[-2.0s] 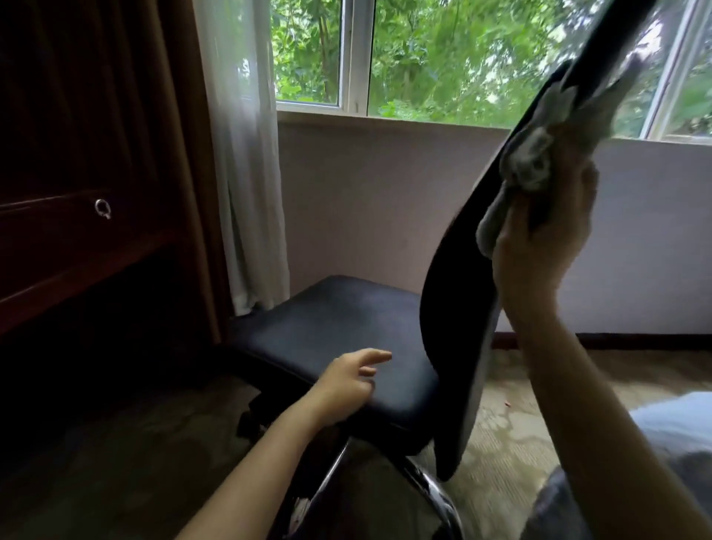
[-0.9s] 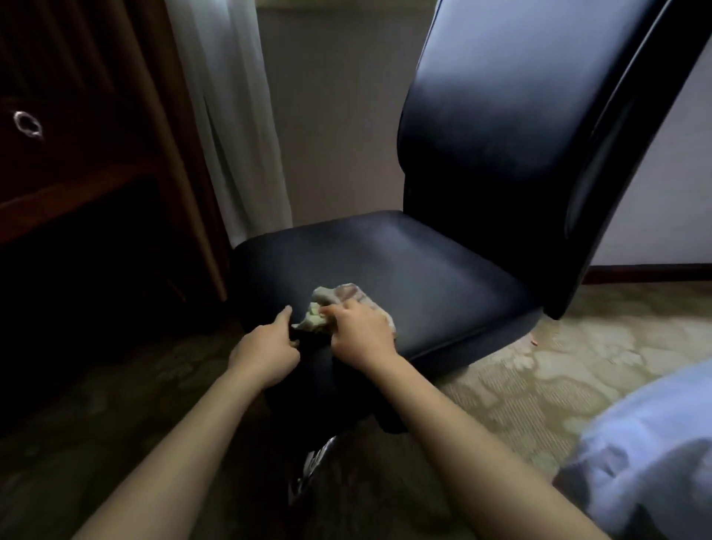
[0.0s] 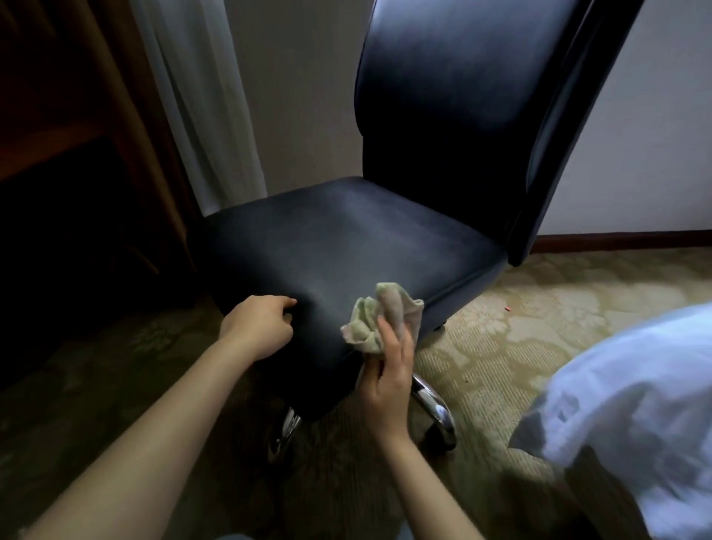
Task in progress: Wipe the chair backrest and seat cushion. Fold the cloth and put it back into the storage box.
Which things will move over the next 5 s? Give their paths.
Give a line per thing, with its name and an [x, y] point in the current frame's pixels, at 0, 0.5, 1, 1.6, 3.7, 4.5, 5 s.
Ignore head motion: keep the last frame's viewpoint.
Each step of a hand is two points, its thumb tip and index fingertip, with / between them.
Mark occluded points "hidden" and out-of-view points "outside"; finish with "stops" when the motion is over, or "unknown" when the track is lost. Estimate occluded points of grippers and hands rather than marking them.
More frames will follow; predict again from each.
light green cleaning cloth: [382, 317] [410, 313] [480, 246] [349, 282] hidden hidden hidden
left hand: [286, 313]/[294, 293] [293, 315]/[305, 300] [287, 318]/[302, 298] [260, 304]/[270, 304] unknown
right hand: [370, 343]/[377, 315] [385, 338]/[411, 303] [472, 260]/[476, 244] [349, 300]/[338, 291] unknown

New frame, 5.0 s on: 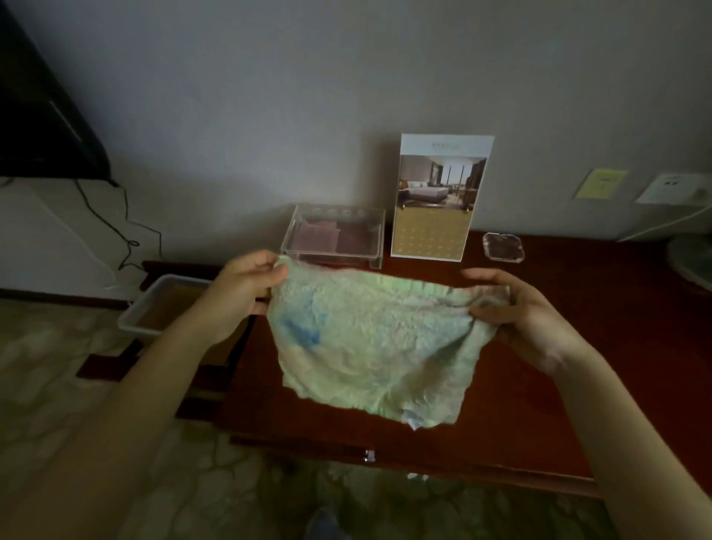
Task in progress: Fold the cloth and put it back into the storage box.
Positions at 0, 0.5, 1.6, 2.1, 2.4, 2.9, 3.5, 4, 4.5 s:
light green cleaning cloth: [376, 343] [363, 343] [356, 367] [375, 340] [383, 321] [404, 257] [418, 319] [399, 334] [400, 354]
left hand: [286, 269]/[291, 272] [312, 290]/[312, 291] [311, 342]/[285, 339] [358, 306]/[362, 295] [356, 297]/[347, 308] [377, 225]/[378, 213] [383, 272]/[390, 265] [375, 286]/[379, 284] [371, 365]/[377, 363]
right hand: [472, 315]/[461, 277] [428, 300]/[427, 299] [422, 377]/[410, 375] [358, 308]/[345, 291] [391, 287]/[386, 286] [427, 240]/[428, 226] [450, 276]/[445, 269] [422, 288]/[422, 288] [426, 384]/[420, 378]

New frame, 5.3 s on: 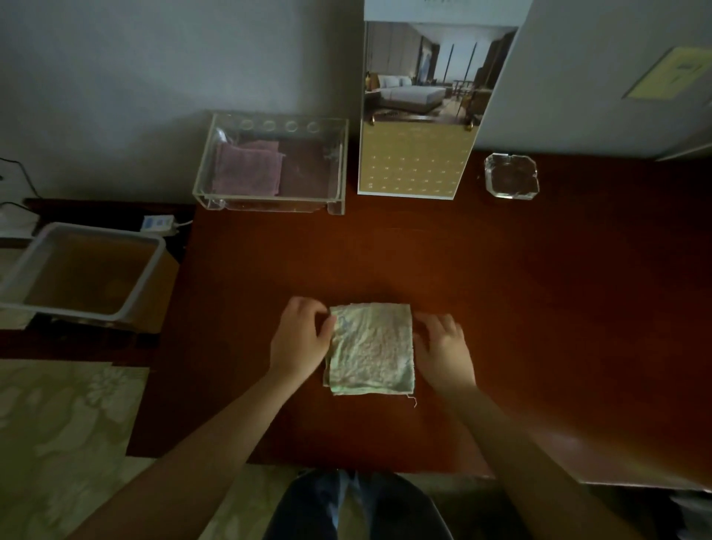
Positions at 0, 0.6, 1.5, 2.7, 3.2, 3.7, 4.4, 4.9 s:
light green cleaning cloth: [372, 349] [365, 325] [361, 306] [352, 318] [352, 318] [352, 318] [372, 296] [294, 233]
clear plastic storage box drawer: [273, 171] [273, 171] [269, 166] [268, 201] [267, 238] [263, 243] stops
left hand: [334, 317]/[326, 312] [342, 302]/[325, 303] [261, 203]/[264, 206] [253, 233]/[255, 235] [250, 267]/[250, 272] [262, 292]/[266, 295] [348, 276]/[356, 266] [267, 218]/[272, 219]
right hand: [419, 334]/[416, 315] [381, 298]/[393, 278] [314, 334]/[323, 302] [333, 236]/[340, 238] [333, 263]/[344, 261] [407, 280]/[412, 277] [399, 272]/[402, 274] [326, 225]/[333, 214]

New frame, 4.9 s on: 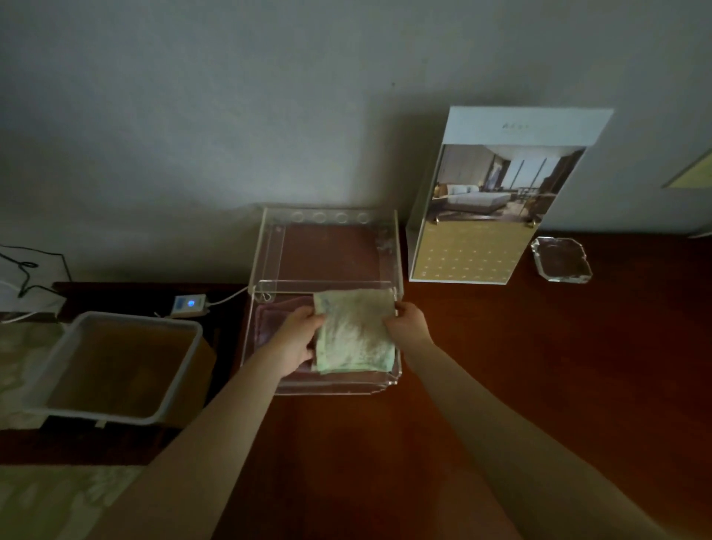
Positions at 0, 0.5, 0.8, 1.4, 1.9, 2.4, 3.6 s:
clear plastic storage box drawer: [320, 340] [320, 340] [320, 340] [320, 340] [324, 340] [326, 298] [328, 259]
left hand: [327, 316]/[330, 315] [327, 333]/[323, 313] [351, 350]/[338, 302] [262, 346]/[240, 331] [258, 358]/[256, 362] [267, 329]/[259, 327] [268, 279]/[266, 281]
right hand: [388, 321]/[390, 306] [393, 319]/[397, 291] [383, 344]/[377, 306] [412, 357]/[420, 351] [389, 364]/[387, 366] [406, 320]/[396, 324] [417, 278]/[402, 293]

